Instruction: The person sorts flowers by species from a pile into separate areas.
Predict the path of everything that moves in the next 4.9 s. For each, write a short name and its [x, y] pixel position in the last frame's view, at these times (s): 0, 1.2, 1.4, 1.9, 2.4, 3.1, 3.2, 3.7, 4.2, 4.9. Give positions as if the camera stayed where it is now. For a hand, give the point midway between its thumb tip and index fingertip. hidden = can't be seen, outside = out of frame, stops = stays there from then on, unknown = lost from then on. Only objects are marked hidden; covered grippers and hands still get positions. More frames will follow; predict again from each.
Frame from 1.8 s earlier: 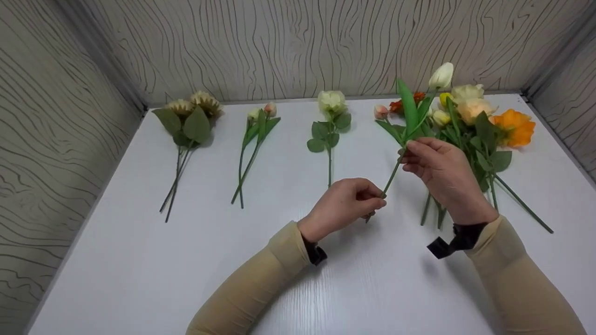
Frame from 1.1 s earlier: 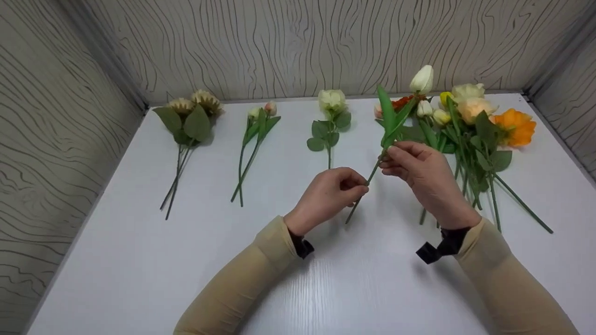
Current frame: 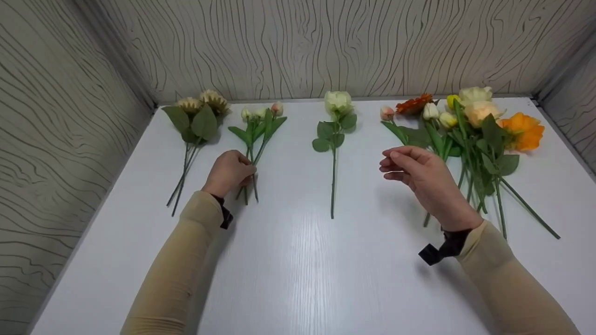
white tulip: [445, 153] [445, 153] [445, 153] [442, 158] [442, 146] [398, 135] [399, 137] [395, 140] [296, 129] [263, 149]
left hand: [260, 176] [413, 226] [428, 242] [421, 236] [410, 211] [396, 202] [397, 203] [391, 199] [303, 175] [270, 178]

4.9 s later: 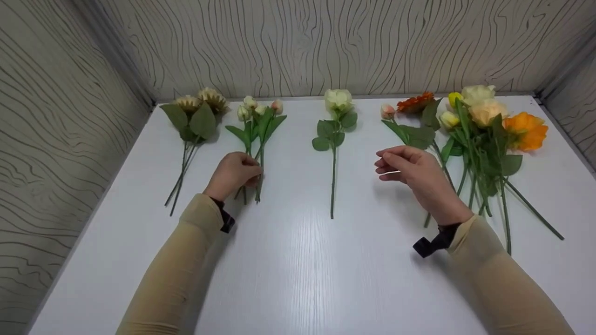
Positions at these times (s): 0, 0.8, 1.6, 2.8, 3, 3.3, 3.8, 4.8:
peach rose: [497, 164] [497, 164] [508, 174] [441, 119] [413, 110] [406, 112] [408, 126] [316, 139]
left hand: [269, 178] [336, 186] [439, 251] [411, 206] [402, 199] [396, 200] [395, 209] [323, 183]
right hand: [386, 164] [414, 170] [520, 206] [434, 161] [408, 156] [400, 156] [406, 151] [397, 151]

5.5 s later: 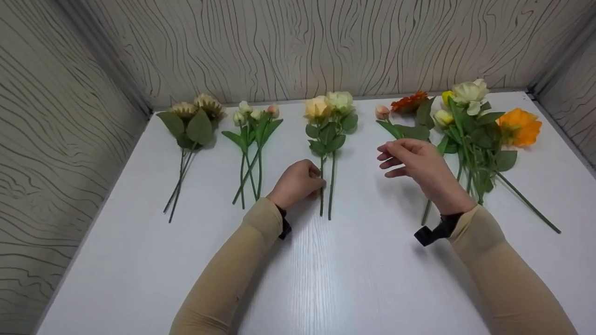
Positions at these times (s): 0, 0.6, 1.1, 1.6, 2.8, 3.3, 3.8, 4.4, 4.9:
orange rose: [486, 163] [486, 163] [486, 163] [479, 168] [408, 136] [387, 126] [391, 131] [351, 132] [333, 146]
left hand: [329, 187] [385, 196] [443, 239] [442, 242] [401, 196] [392, 186] [393, 187] [357, 178] [343, 180]
right hand: [388, 155] [464, 151] [501, 177] [504, 177] [426, 136] [410, 138] [396, 149] [393, 147] [391, 150]

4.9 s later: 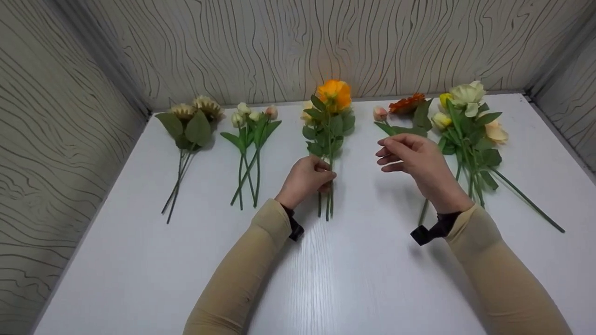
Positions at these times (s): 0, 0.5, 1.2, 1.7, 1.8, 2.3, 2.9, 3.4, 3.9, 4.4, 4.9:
left hand: [341, 181] [338, 183] [380, 189] [425, 240] [430, 253] [432, 264] [429, 256] [416, 236] [409, 226] [407, 224] unknown
right hand: [388, 152] [385, 154] [430, 151] [451, 161] [446, 164] [447, 174] [453, 164] [451, 155] [441, 164] stops

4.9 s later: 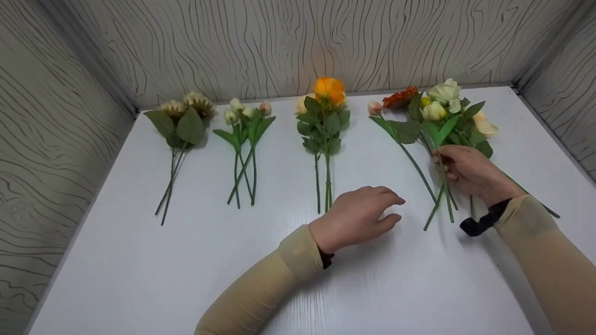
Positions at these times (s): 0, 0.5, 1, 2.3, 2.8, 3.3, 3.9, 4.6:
cream-white tulip: [438, 152] [439, 143] [437, 135] [374, 131] [288, 119] [263, 143] stops
right hand: [441, 160] [442, 152] [438, 143] [377, 147] [380, 141] [373, 146] [370, 151] [423, 152]

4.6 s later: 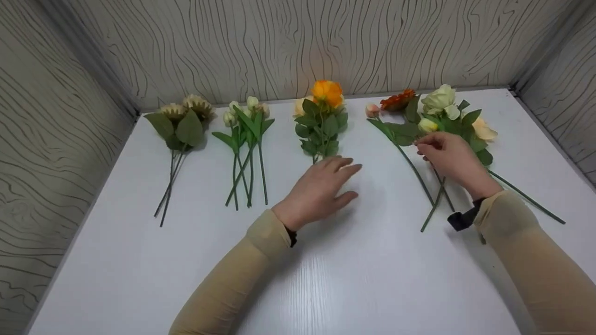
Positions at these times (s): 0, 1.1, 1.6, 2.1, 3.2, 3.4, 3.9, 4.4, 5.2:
pale pink tulip: [400, 150] [396, 152] [364, 139] [333, 150] [257, 133] [239, 135] [246, 144] stops
left hand: [365, 189] [400, 223] [360, 172] [354, 166] [270, 146] [251, 148] [253, 154] [253, 148] [358, 175]
right hand: [420, 154] [420, 176] [388, 176] [359, 191] [355, 191] [355, 191] [355, 192] [358, 190] [456, 155]

